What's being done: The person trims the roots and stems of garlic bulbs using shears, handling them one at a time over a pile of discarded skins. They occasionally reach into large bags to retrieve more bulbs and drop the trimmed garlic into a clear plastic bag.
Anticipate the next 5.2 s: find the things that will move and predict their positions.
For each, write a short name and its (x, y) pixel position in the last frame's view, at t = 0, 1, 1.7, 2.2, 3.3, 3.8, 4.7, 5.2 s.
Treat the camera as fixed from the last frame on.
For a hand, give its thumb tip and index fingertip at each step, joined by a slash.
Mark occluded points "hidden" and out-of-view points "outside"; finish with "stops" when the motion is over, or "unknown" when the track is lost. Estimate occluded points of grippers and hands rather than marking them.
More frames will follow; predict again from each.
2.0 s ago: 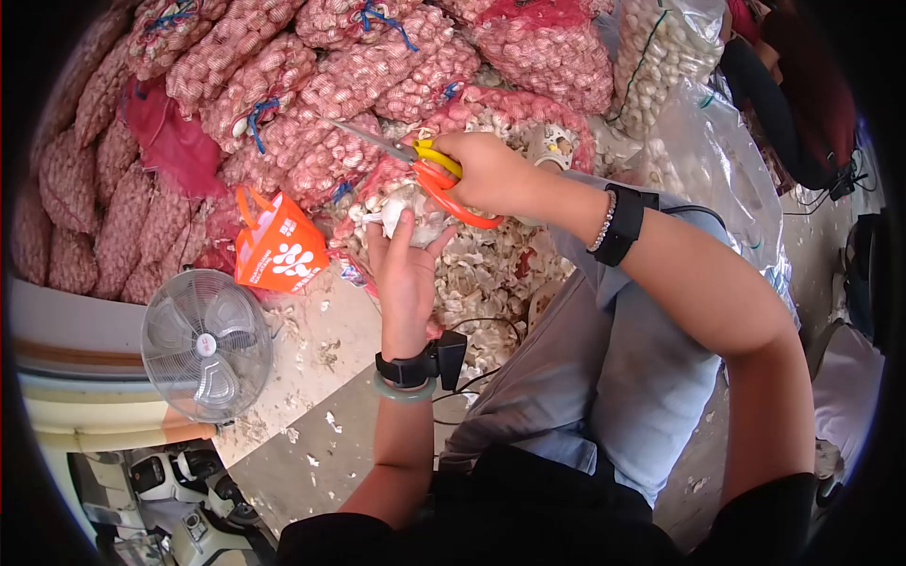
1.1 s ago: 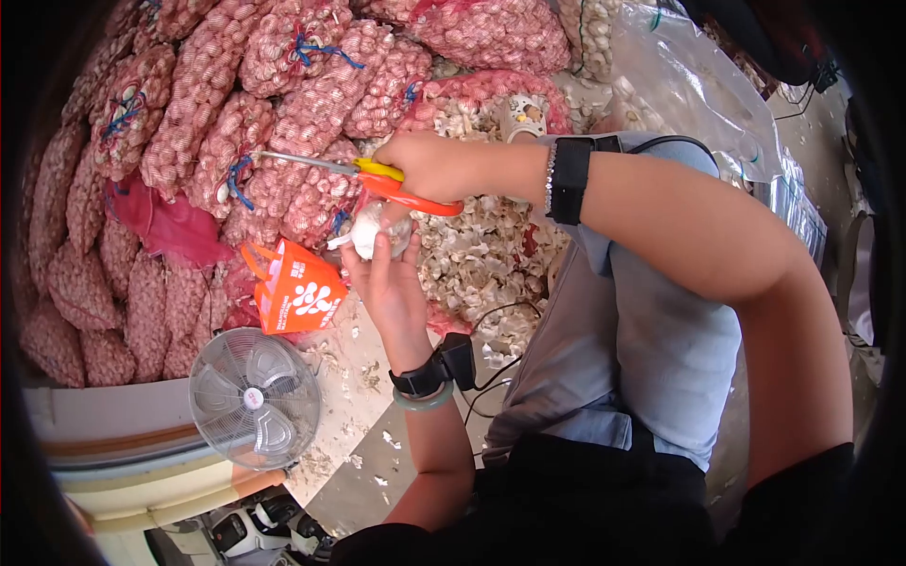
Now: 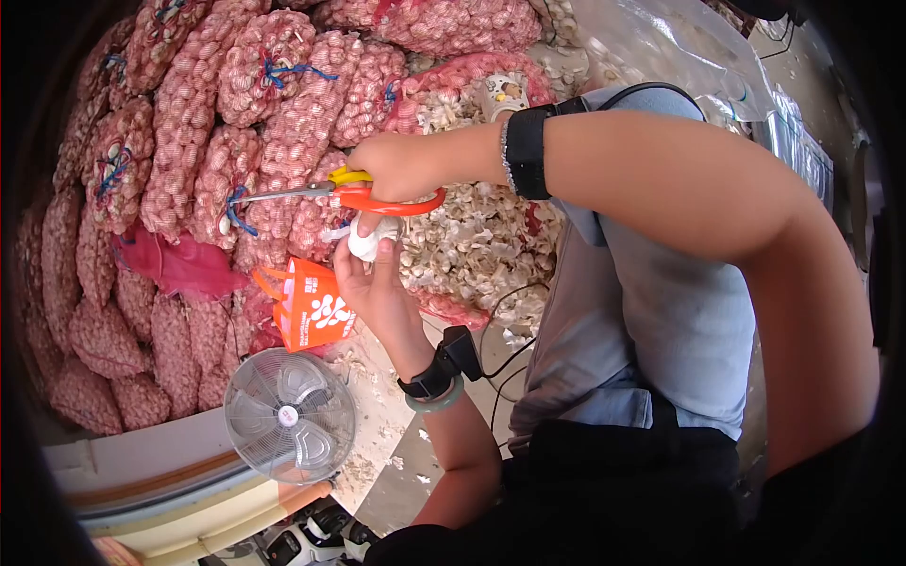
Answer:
orange and yellow shears: (335, 190) (350, 175) (337, 197) (343, 208) (341, 211) (337, 199) (336, 196) (334, 178)
white garlic bulb: (372, 235) (382, 228) (388, 232) (399, 232) (391, 239) (384, 236) (381, 236) (373, 229)
left hand: (378, 241)/(353, 229) (384, 237)/(360, 230) (365, 249)/(371, 244) (380, 248)/(385, 245) (367, 256)/(373, 263) (364, 263)/(379, 261) (374, 259)/(384, 257) (361, 253)/(375, 266)
right hand: (367, 235)/(367, 191) (360, 214)/(383, 179) (373, 240)/(378, 202) (379, 249)/(378, 206) (377, 255)/(376, 218) (365, 252)/(374, 218) (358, 250)/(372, 227) (353, 234)/(368, 210)

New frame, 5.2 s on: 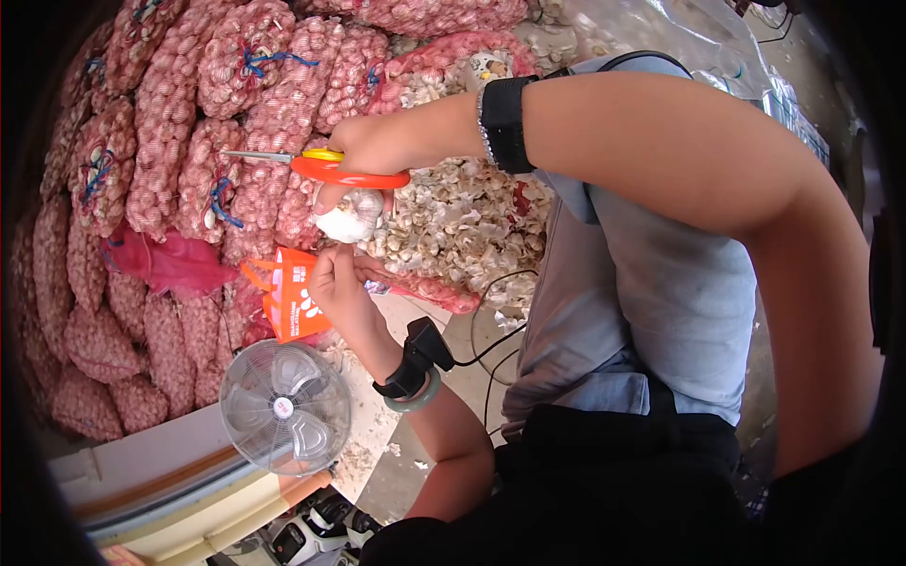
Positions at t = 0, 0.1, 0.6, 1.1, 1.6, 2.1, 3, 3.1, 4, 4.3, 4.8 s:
orange and yellow shears: (307, 163) (300, 157) (314, 160) (317, 185) (318, 191) (320, 188) (324, 184) (320, 178) (309, 140) (312, 91) (313, 94)
white garlic bulb: (350, 214) (341, 212) (342, 217) (363, 236) (366, 238) (360, 230) (350, 232) (345, 227) (326, 196) (314, 154) (318, 157)
left hand: (340, 239)/(355, 252) (342, 242)/(359, 252) (329, 243)/(353, 235) (350, 252)/(363, 238) (359, 259)/(370, 247) (353, 250)/(360, 250) (362, 250)/(365, 240) (356, 248)/(360, 237) (323, 219)/(308, 195) (318, 176)/(302, 150) (333, 179)/(303, 150)
right hand: (328, 220)/(344, 195) (309, 214)/(326, 199) (312, 206)/(326, 215) (332, 226)/(346, 220) (344, 218)/(354, 228) (337, 225)/(367, 215) (332, 225)/(356, 223) (327, 215)/(346, 219) (299, 189)/(321, 189) (301, 149)/(319, 145) (300, 148)/(316, 139)

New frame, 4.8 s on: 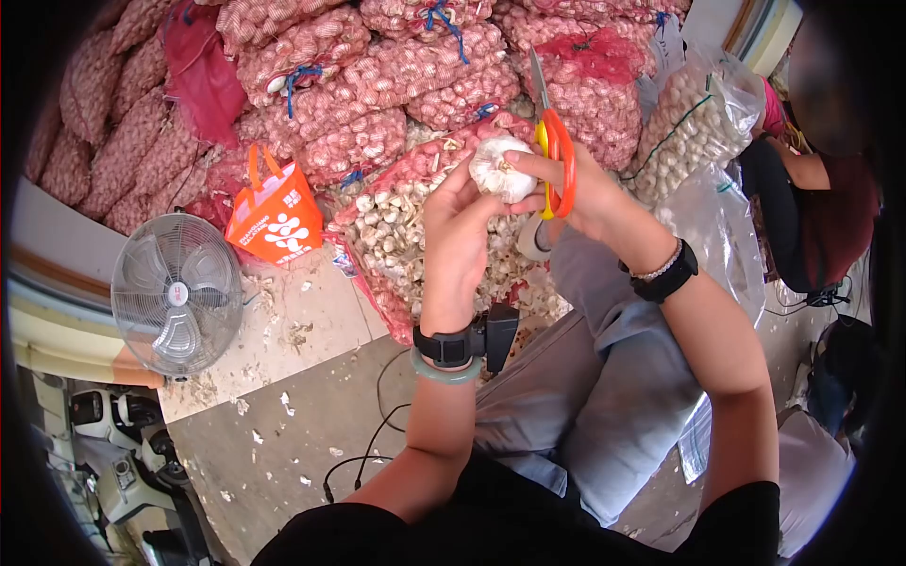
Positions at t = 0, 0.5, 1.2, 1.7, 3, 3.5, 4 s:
orange and yellow shears: (552, 134) (545, 139) (515, 149) (487, 149) (525, 146) stops
white garlic bulb: (504, 168) (500, 176) (488, 186) (467, 195) (503, 183) (520, 181) (515, 186)
left hand: (502, 195)/(493, 149) (505, 193)/(498, 160) (488, 213)/(484, 162) (460, 207)/(457, 175) (487, 202)/(484, 177) (558, 246)/(517, 218) (423, 342)/(410, 335)
right hand: (513, 155)/(507, 153) (506, 167)/(505, 166) (484, 187)/(480, 172) (465, 193)/(478, 177) (491, 171)/(493, 171) (512, 171)/(517, 159) (503, 174)/(507, 165)

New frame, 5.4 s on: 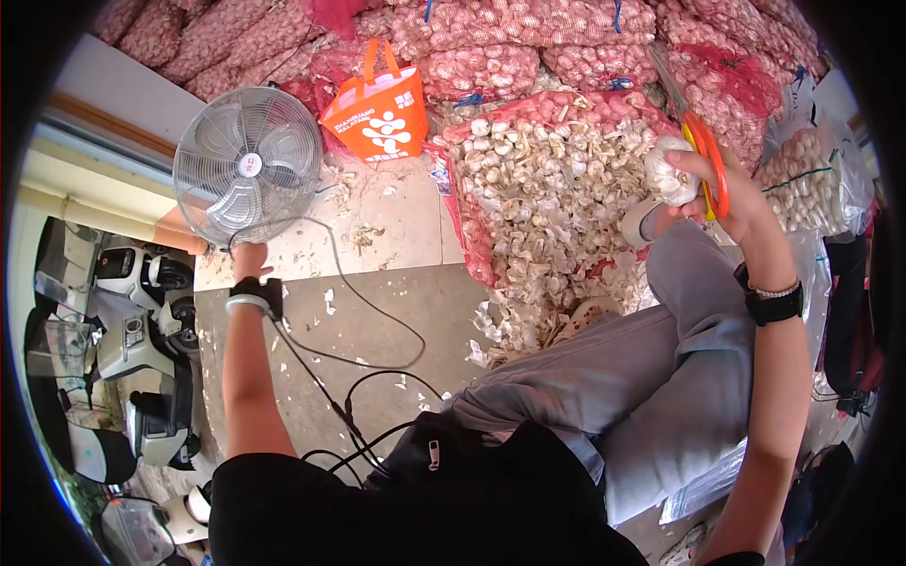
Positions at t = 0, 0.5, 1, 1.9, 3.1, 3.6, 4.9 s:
orange and yellow shears: (694, 132) (693, 125) (687, 121) (680, 133) (691, 142) (685, 148) (670, 145)
white garlic bulb: (672, 170) (668, 160) (664, 158) (660, 170) (661, 167) (657, 175) (653, 180)
left hand: (269, 260)/(254, 255) (437, 271)/(435, 255) (308, 245)/(294, 239) (543, 229)/(532, 172) (649, 178)/(650, 157) (648, 189)/(651, 173) (639, 188)/(647, 181)
right hand: (672, 151)/(668, 149) (669, 137)/(661, 146) (662, 141)/(654, 139) (659, 152)/(656, 157) (668, 143)/(657, 153) (662, 152)/(651, 156) (647, 150)/(647, 164)

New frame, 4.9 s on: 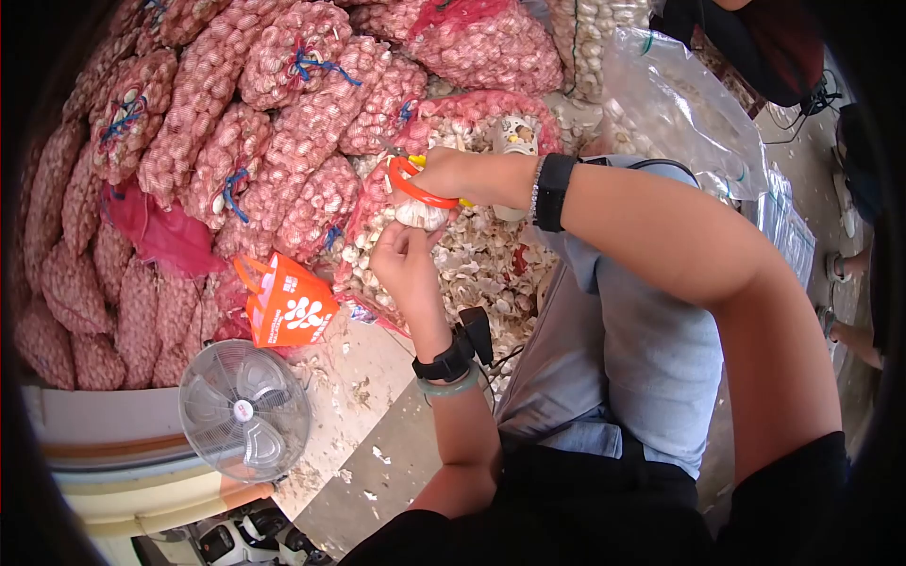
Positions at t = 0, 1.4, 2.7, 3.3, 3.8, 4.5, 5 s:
orange and yellow shears: (405, 168) (392, 172) (396, 230) (404, 237) (386, 215) (392, 222) (395, 221)
white garlic bulb: (422, 207) (417, 219) (321, 267) stops
left hand: (417, 227)/(419, 213) (404, 227)/(395, 211) (303, 288)/(318, 258) (306, 287)/(317, 259) (313, 278)/(320, 255) (314, 278)/(313, 259) (313, 279)/(313, 259)
right hand: (389, 200)/(411, 199) (403, 204)/(420, 189) (412, 278)/(419, 203) (401, 271)/(444, 227) (407, 258)/(398, 181) (406, 265)/(416, 198) (412, 261)/(409, 184)

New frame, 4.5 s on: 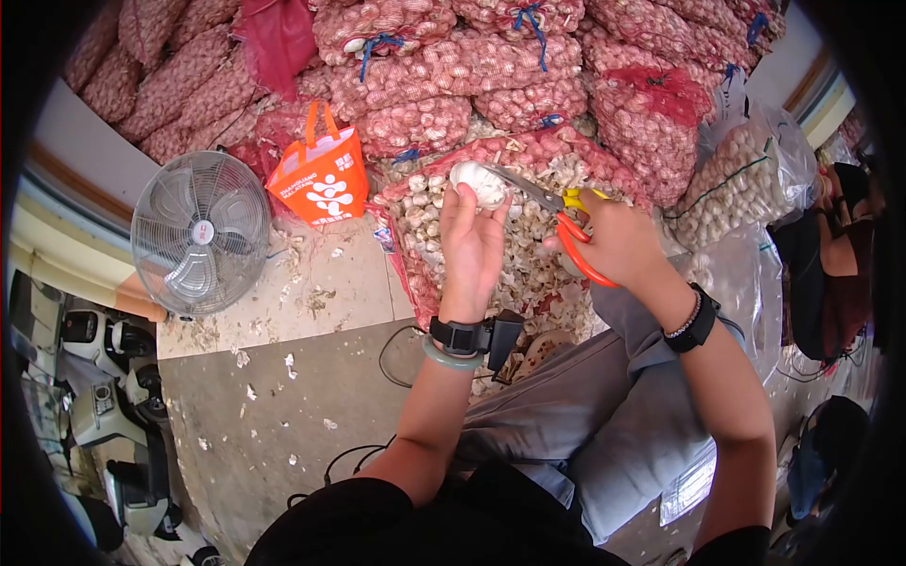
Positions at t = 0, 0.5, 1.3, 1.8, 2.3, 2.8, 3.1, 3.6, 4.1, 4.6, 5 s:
orange and yellow shears: (562, 209) (566, 211) (561, 214) (558, 203) (556, 214) (557, 205) (553, 217) (554, 214) (570, 204) (584, 187) (584, 184)
white garlic bulb: (478, 185) (478, 190) (473, 188) (476, 189) (470, 200) (473, 198) (470, 203) (468, 204) (521, 211) (533, 220) (538, 223)
left hand: (461, 187)/(467, 170) (460, 187)/(468, 171) (452, 187)/(460, 168) (445, 187)/(466, 167) (450, 189)/(469, 177) (442, 189)/(465, 174) (437, 191)/(463, 172) (427, 192)/(459, 169) (504, 198)/(517, 182) (534, 206)/(537, 185) (526, 201)/(544, 194)
right hand: (551, 250)/(587, 210) (556, 252)/(594, 196) (547, 242)/(580, 224) (546, 246)/(586, 185) (548, 249)/(577, 211) (548, 245)/(584, 191) (545, 259)/(577, 204) (547, 251)/(576, 210) (539, 230)/(555, 199) (563, 204)/(570, 183) (573, 192)/(585, 182)

